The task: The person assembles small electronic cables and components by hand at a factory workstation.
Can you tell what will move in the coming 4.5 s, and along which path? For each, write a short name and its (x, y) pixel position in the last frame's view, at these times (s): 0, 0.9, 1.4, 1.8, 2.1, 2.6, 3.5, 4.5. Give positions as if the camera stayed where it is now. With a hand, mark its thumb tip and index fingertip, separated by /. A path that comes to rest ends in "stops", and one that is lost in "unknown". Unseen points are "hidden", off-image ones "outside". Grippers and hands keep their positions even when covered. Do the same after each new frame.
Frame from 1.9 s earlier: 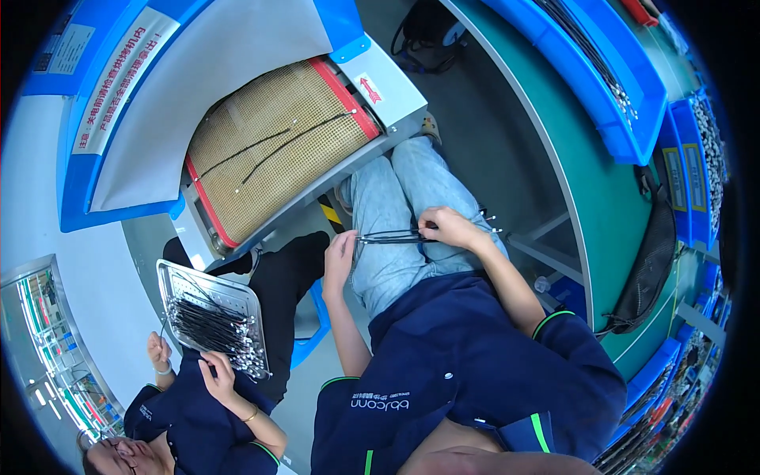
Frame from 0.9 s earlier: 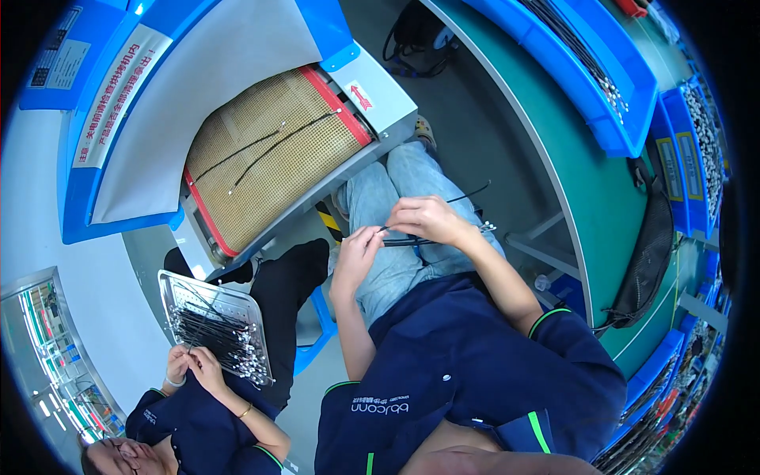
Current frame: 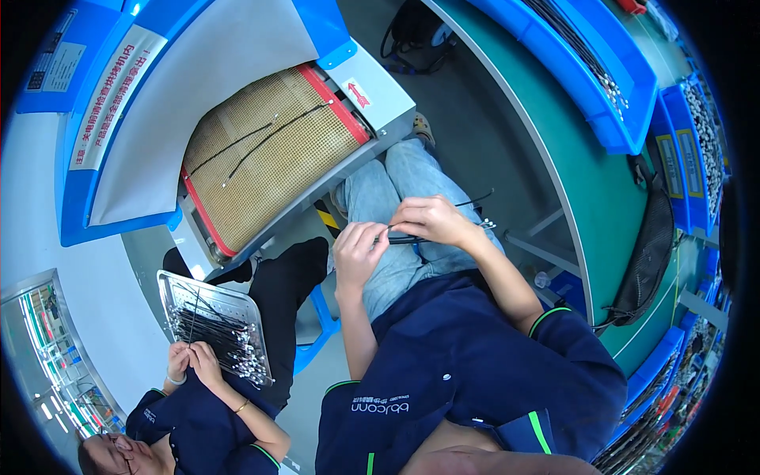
thin black cable with metal connectors: (422, 215) (397, 207) (381, 208) (380, 209) (367, 211) (226, 183) (285, 120) (285, 120)
left hand: (382, 230)/(380, 226) (331, 239)/(329, 236) (311, 249)/(307, 246) unknown
right hand: (399, 227)/(398, 221) (437, 199)/(439, 194) (443, 189)/(443, 184) (440, 194)/(442, 192) (432, 195)/(434, 191) (304, 147)/(307, 139) (364, 248)/(363, 243) (365, 245)/(362, 239)

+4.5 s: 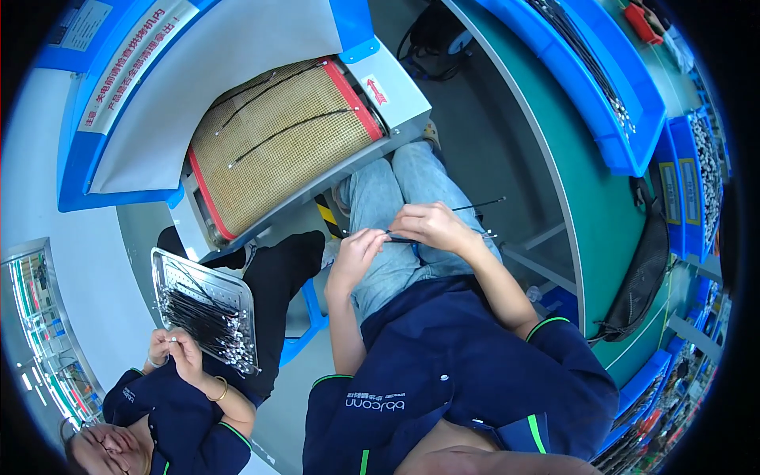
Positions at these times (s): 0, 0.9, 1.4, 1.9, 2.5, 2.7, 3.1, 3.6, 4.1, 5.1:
thin black cable with metal connectors: (430, 218) (460, 213) (467, 208) (440, 201) (439, 204) (441, 206) (437, 205) (341, 171) (282, 134) (327, 114)
left hand: (383, 236)/(385, 235) (400, 230)/(401, 226) (403, 226)/(404, 222) (347, 234)/(344, 232) (345, 238)/(341, 236) (346, 238)/(343, 236) (340, 238)/(336, 237) (261, 205)/(258, 204) (229, 175)/(224, 172) (372, 238)/(372, 226)
right hand: (397, 232)/(395, 226) (429, 224)/(429, 218) (446, 218)/(439, 211) (485, 191)/(483, 186) (486, 195)/(489, 193) (489, 195)/(492, 192) (487, 199)/(488, 196) (412, 159)/(415, 154) (363, 126)/(362, 116) (430, 237)/(428, 234)

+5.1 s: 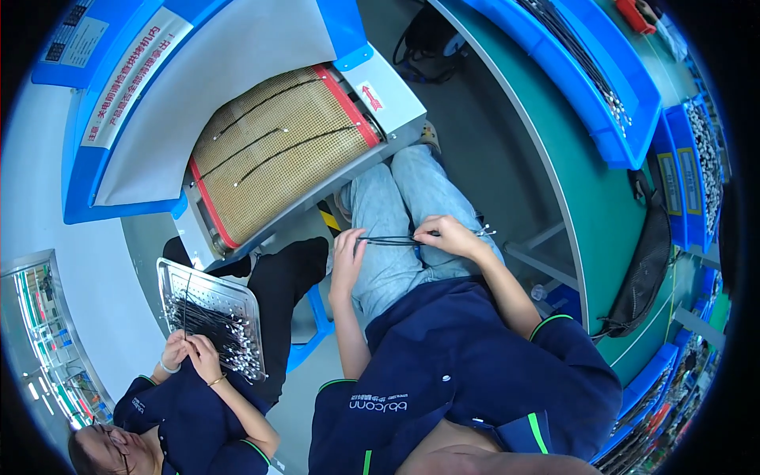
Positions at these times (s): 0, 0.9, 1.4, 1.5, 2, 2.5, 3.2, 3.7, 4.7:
thin black cable with metal connectors: hidden (445, 212) (442, 214) (445, 213) (441, 211) (427, 204) (407, 204) (395, 213) (300, 166)
left hand: (364, 241)/(363, 230) (397, 235)/(393, 229) (400, 228)/(397, 221) (405, 226)/(402, 220) (404, 227)/(404, 221) (378, 225)/(376, 222) (343, 237)/(340, 234) (332, 242)/(329, 238) (240, 202)/(236, 201)
right hand: (419, 237)/(417, 234) (414, 227)/(411, 220) (418, 229)/(410, 221) (421, 226)/(416, 219) (426, 221)/(426, 213) (452, 202)/(446, 194) (481, 186)/(481, 181) (473, 198)/(472, 194) (371, 150)/(373, 143)

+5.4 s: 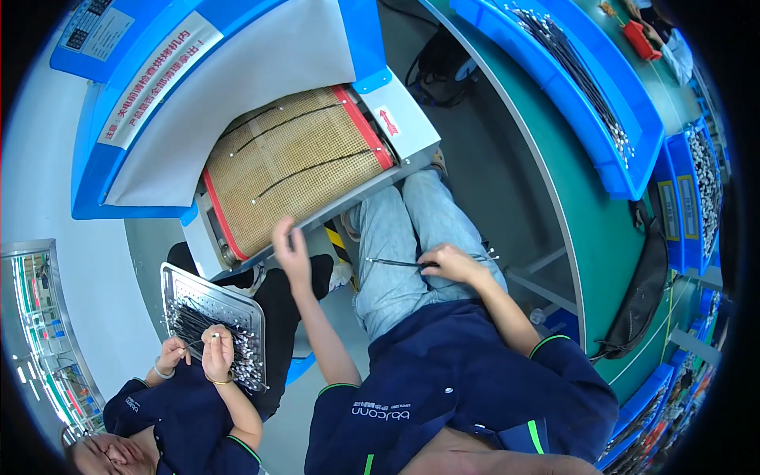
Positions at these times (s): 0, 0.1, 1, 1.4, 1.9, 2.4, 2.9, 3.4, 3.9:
left hand: (297, 229)/(291, 218) (342, 238)/(338, 225) (414, 260)/(413, 254) (412, 259)/(411, 254) (421, 256)/(419, 252) (422, 257)/(421, 253) (426, 256)/(427, 253) (398, 260)/(397, 257) (382, 264)/(380, 262)
right hand: (423, 265)/(419, 256) (425, 270)/(423, 263) (429, 259)/(426, 253) (442, 252)/(441, 247) (443, 252)/(443, 247) (444, 252)/(443, 247) (448, 253)/(447, 247) (493, 233)/(491, 228) (500, 226)/(500, 222)

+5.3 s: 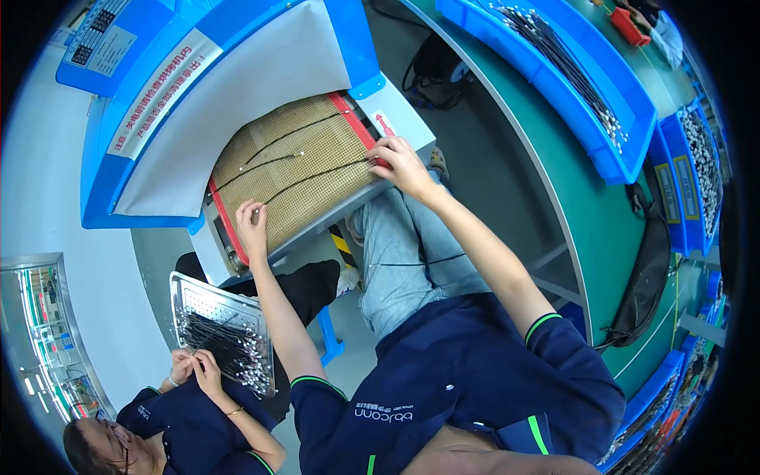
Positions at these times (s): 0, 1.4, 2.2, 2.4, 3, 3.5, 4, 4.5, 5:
thin black cable with metal connectors: (315, 176) (298, 143) stops
thin black cable with metal connectors: (427, 262) (414, 259) (441, 200) (445, 182) (451, 189) (444, 186) (429, 185) (407, 187) (404, 195)
left hand: (264, 205)/(260, 204) (334, 323)/(338, 319) (371, 172)/(375, 173) (382, 158)/(377, 150) (422, 155)/(419, 149) (415, 158)/(415, 147) (376, 174)/(374, 168) (343, 195)/(339, 192) (333, 194)/(330, 189)
right hand: (375, 168)/(374, 157) (471, 281)/(467, 273) (406, 161)/(394, 152) (416, 139)/(407, 131) (443, 138)/(439, 130) (443, 144)/(444, 136) (473, 139)/(466, 131) (490, 128)/(487, 122) (488, 137)/(487, 133)

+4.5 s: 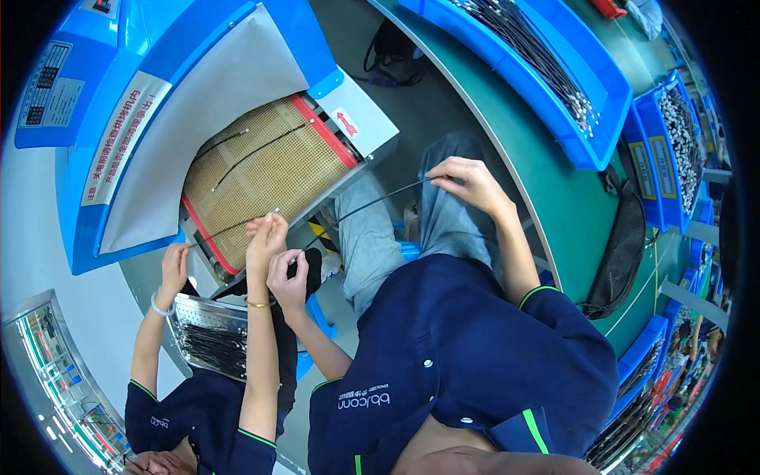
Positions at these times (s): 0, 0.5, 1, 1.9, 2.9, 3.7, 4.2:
thin black cable with metal connectors: (368, 205) (365, 216) (362, 223) (242, 212) (246, 190) stops
left hand: (302, 253)/(298, 251) (293, 253)/(289, 250) (287, 255)/(283, 253) (184, 270)/(173, 263) (364, 284)/(368, 278) (367, 263)/(369, 258) (374, 283)/(377, 278)
right hand: (436, 181)/(433, 175) (434, 191)/(433, 187) (430, 206)/(427, 201) (282, 217)/(274, 203) (574, 31)/(586, 4) (566, 33)/(570, 18) unknown

